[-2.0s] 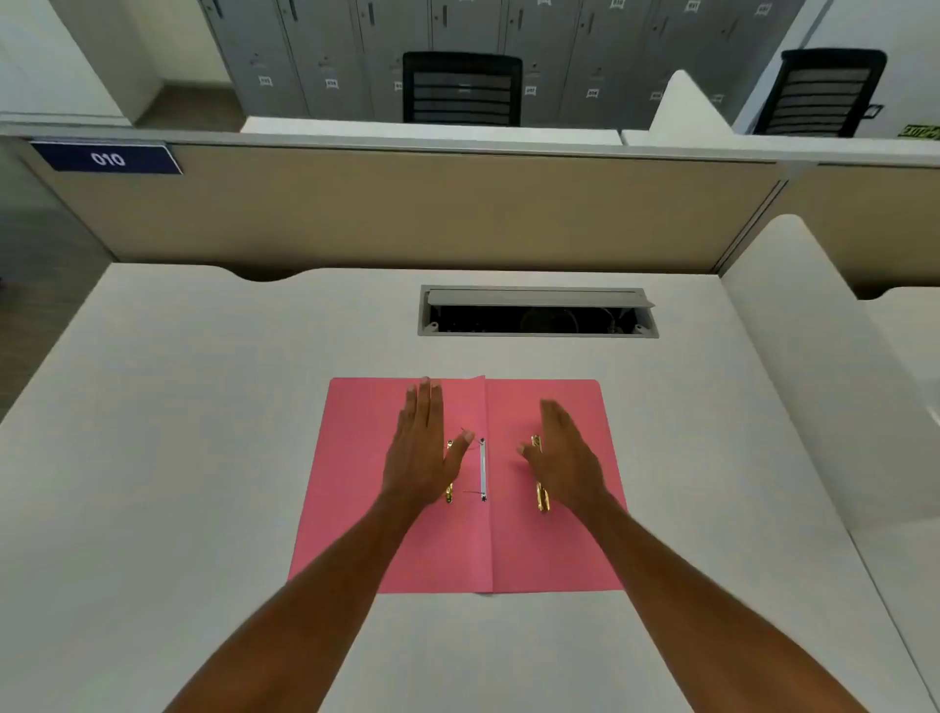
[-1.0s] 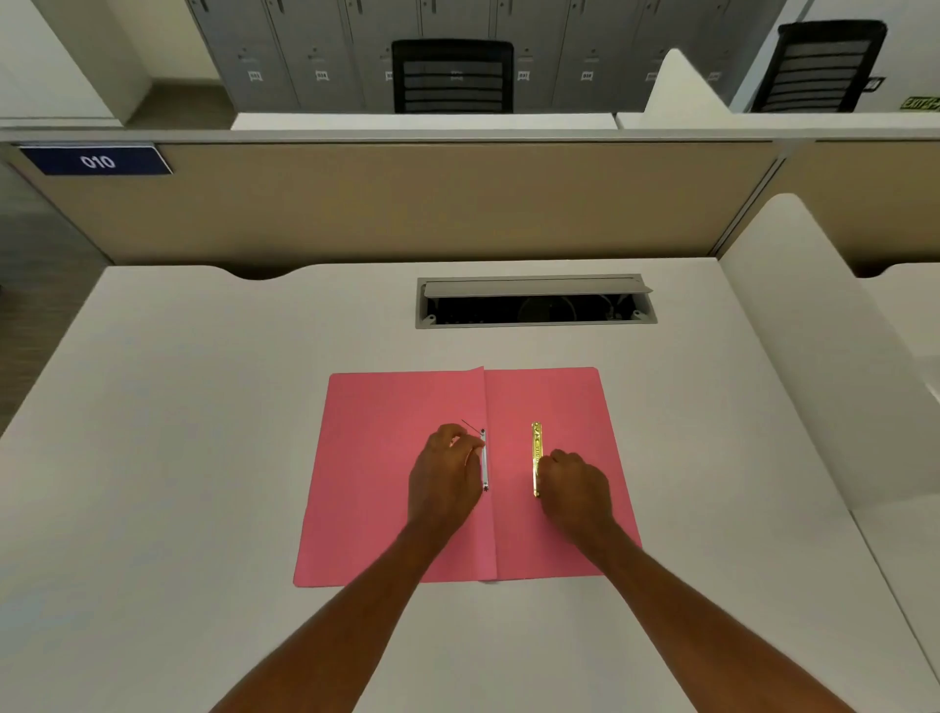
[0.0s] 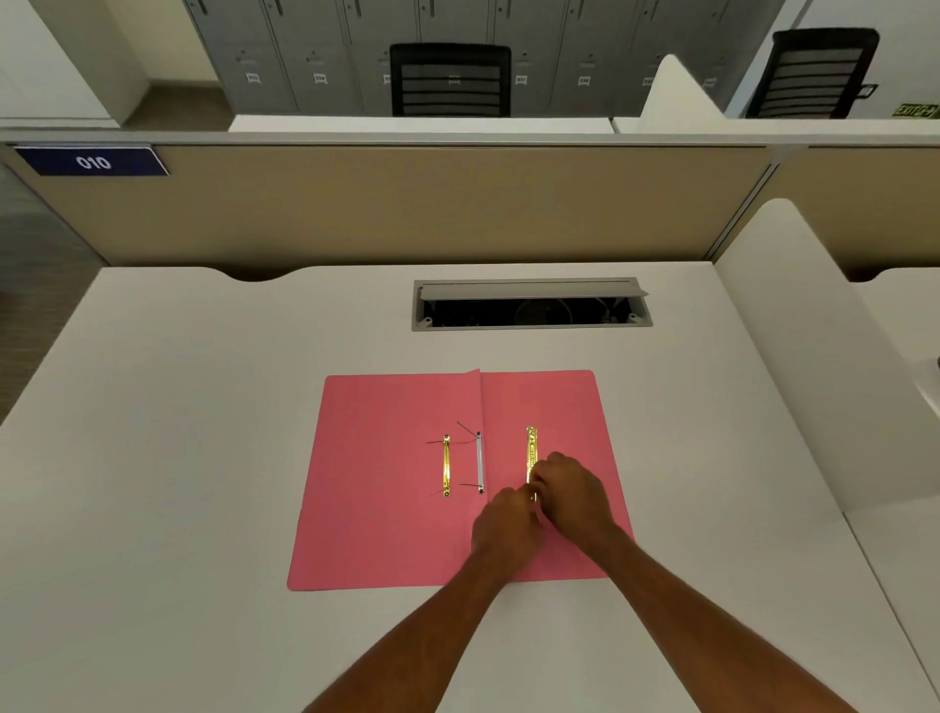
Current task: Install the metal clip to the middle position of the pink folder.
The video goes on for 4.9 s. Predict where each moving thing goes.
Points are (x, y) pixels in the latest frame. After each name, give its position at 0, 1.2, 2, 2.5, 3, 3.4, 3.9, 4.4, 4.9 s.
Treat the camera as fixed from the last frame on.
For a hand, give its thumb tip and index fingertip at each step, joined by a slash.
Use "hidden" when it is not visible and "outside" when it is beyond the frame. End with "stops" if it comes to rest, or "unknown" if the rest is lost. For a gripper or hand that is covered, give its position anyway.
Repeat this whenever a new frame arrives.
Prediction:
gold metal clip bar: (532, 462) (510, 447) (475, 454) (477, 454) (479, 458) stops
left hand: (525, 507)/(532, 499) (509, 497)/(523, 495) (467, 489)/(475, 481) (478, 494)/(482, 480) (472, 495)/(481, 484) (418, 418)/(457, 428) (420, 410)/(484, 435) (443, 416)/(478, 435) (459, 468)/(467, 442)
right hand: (541, 477)/(539, 477) (511, 479)/(513, 474) (488, 489)/(490, 482) (487, 493)/(486, 483) (488, 495)/(486, 487) (484, 496)/(485, 487) (486, 497)/(485, 487) (486, 499)/(486, 490) (487, 493)/(482, 475)

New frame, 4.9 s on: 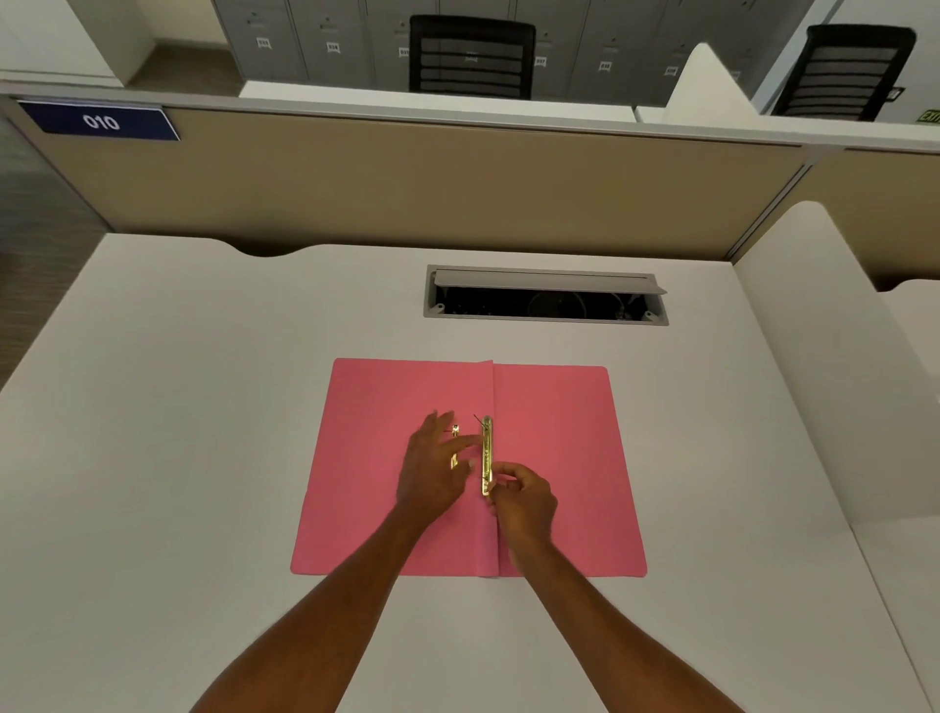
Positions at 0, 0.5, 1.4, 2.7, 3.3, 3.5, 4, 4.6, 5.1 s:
left hand: (467, 460)/(477, 434) (482, 474)/(487, 439) (485, 464)/(490, 444) (481, 468)/(489, 441) (495, 485)/(487, 439) (493, 487)/(486, 444) (493, 483)/(489, 449) (493, 484)/(489, 446) (488, 477)/(490, 443)
right hand: (495, 486)/(490, 469) (495, 481)/(492, 470) (493, 491)/(495, 488) (498, 510)/(492, 504) (512, 421)/(498, 417) (510, 410)/(499, 408) (493, 408)/(487, 406) (496, 407)/(502, 396) (503, 480)/(516, 446)

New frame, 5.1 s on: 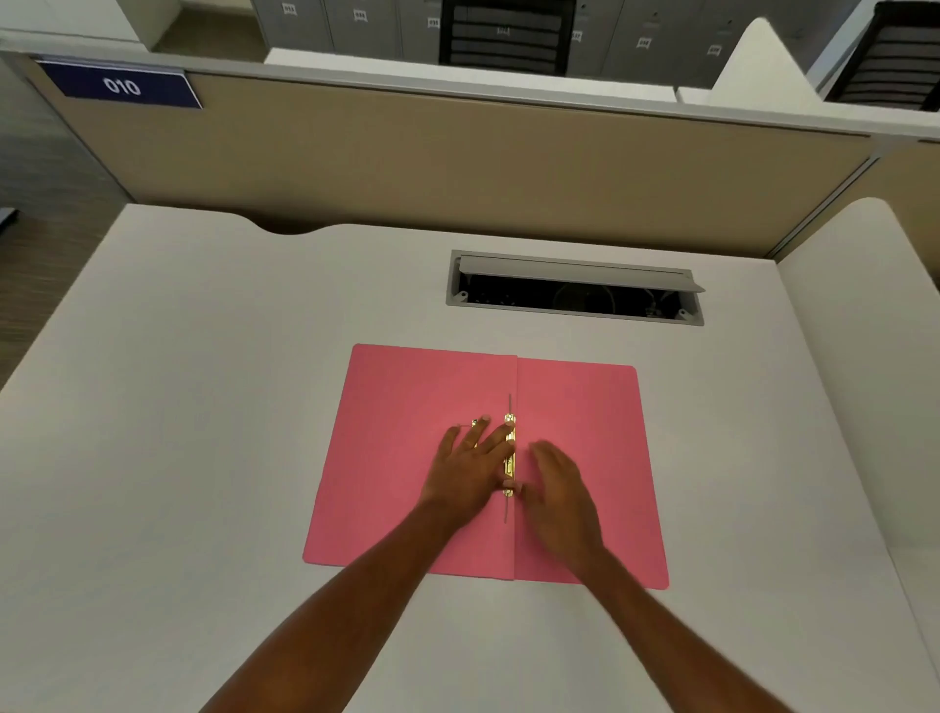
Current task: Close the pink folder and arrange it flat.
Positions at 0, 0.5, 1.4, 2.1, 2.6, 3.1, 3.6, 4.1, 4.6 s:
pink folder: (491, 463) (491, 463) (491, 463) (505, 464) (568, 449) (571, 464) (573, 466) (550, 414) (393, 301)
left hand: (508, 476)/(510, 440) (485, 474)/(504, 428) (335, 485)/(313, 484) (335, 434)/(368, 448) (558, 525)/(542, 483) (553, 543)/(525, 493) (525, 546)/(519, 518) (482, 516)/(483, 478) (322, 390)/(315, 363)
right hand: (523, 480)/(538, 446) (475, 578)/(514, 512) (477, 578)/(515, 514) (494, 569)/(533, 501) (653, 480)/(610, 464) (620, 544)/(643, 511) (622, 543)/(636, 513) (602, 516)/(635, 488) (458, 397)/(461, 401)

